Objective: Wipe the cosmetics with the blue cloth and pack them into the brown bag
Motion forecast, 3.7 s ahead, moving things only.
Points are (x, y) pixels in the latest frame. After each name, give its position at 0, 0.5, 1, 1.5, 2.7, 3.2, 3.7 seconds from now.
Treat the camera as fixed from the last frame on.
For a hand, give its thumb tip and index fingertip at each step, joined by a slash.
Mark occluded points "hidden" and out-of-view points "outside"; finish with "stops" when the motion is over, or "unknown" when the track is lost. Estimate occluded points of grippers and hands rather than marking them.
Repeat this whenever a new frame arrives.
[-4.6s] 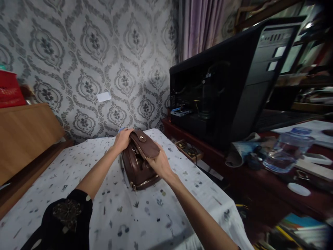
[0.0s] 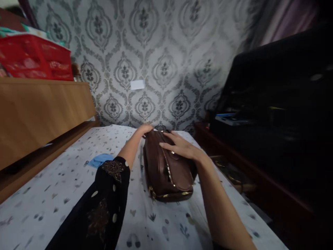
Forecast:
left hand: (155, 129)/(153, 132) (155, 131)/(153, 133) (157, 126)/(154, 124) (158, 127)/(156, 125) (165, 127)/(164, 126) stops

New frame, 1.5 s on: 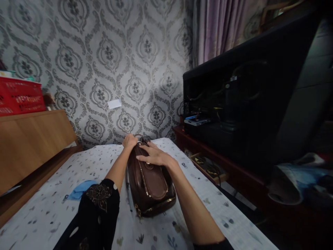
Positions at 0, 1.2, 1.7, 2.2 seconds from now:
left hand: (137, 140)/(135, 139) (144, 139)/(143, 138) stops

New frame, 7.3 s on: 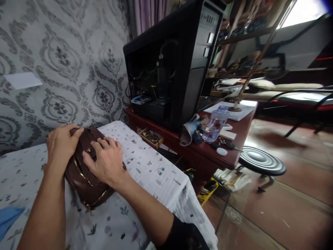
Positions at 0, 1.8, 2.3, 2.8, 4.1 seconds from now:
left hand: (82, 127)/(82, 131) (83, 133)/(82, 130) (86, 129)/(84, 133) (74, 136)/(75, 137) (84, 130)/(88, 125)

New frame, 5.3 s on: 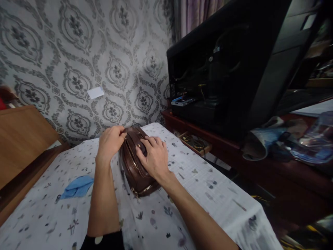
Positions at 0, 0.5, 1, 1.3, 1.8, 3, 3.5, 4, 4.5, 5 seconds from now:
brown leather bag: (139, 162) (139, 162) (141, 165) (140, 166) (139, 163) (145, 166) (143, 166) (143, 165) (143, 166) (143, 168)
left hand: (124, 133)/(125, 137) (125, 135)/(127, 138) (139, 129)/(138, 132) (140, 128)/(139, 133) (129, 136)/(129, 135) (142, 135)/(141, 130) (143, 134)/(142, 138) (128, 136)/(126, 141) (127, 142)/(129, 144) (141, 131)/(139, 131)
right hand: (137, 146)/(140, 141) (137, 146)/(139, 141) (142, 154)/(142, 144) (141, 153)/(142, 143) (141, 153)/(143, 143) (143, 154)/(143, 146) (143, 154)/(144, 145) (142, 155)/(143, 146) (141, 157)/(143, 147) (150, 170)/(148, 157)

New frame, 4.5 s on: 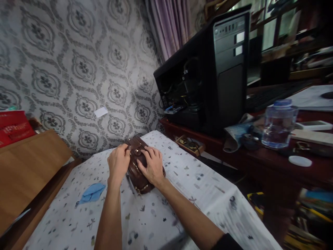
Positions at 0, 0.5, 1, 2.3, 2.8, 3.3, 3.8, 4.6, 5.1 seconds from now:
left hand: (127, 149)/(129, 150) (137, 139)/(136, 139) (140, 145)/(139, 148) (137, 148)/(137, 143) (146, 152)/(144, 154) (147, 164)/(149, 160) (152, 175)/(155, 178) (127, 152)/(129, 151) (133, 160)/(133, 160)
right hand: (139, 159)/(140, 151) (147, 168)/(144, 158) (146, 168)/(144, 159) (149, 167)/(150, 157) (150, 166)/(150, 158) (147, 168)/(150, 157) (151, 168)/(150, 157) (144, 170)/(149, 158) (143, 170)/(149, 158)

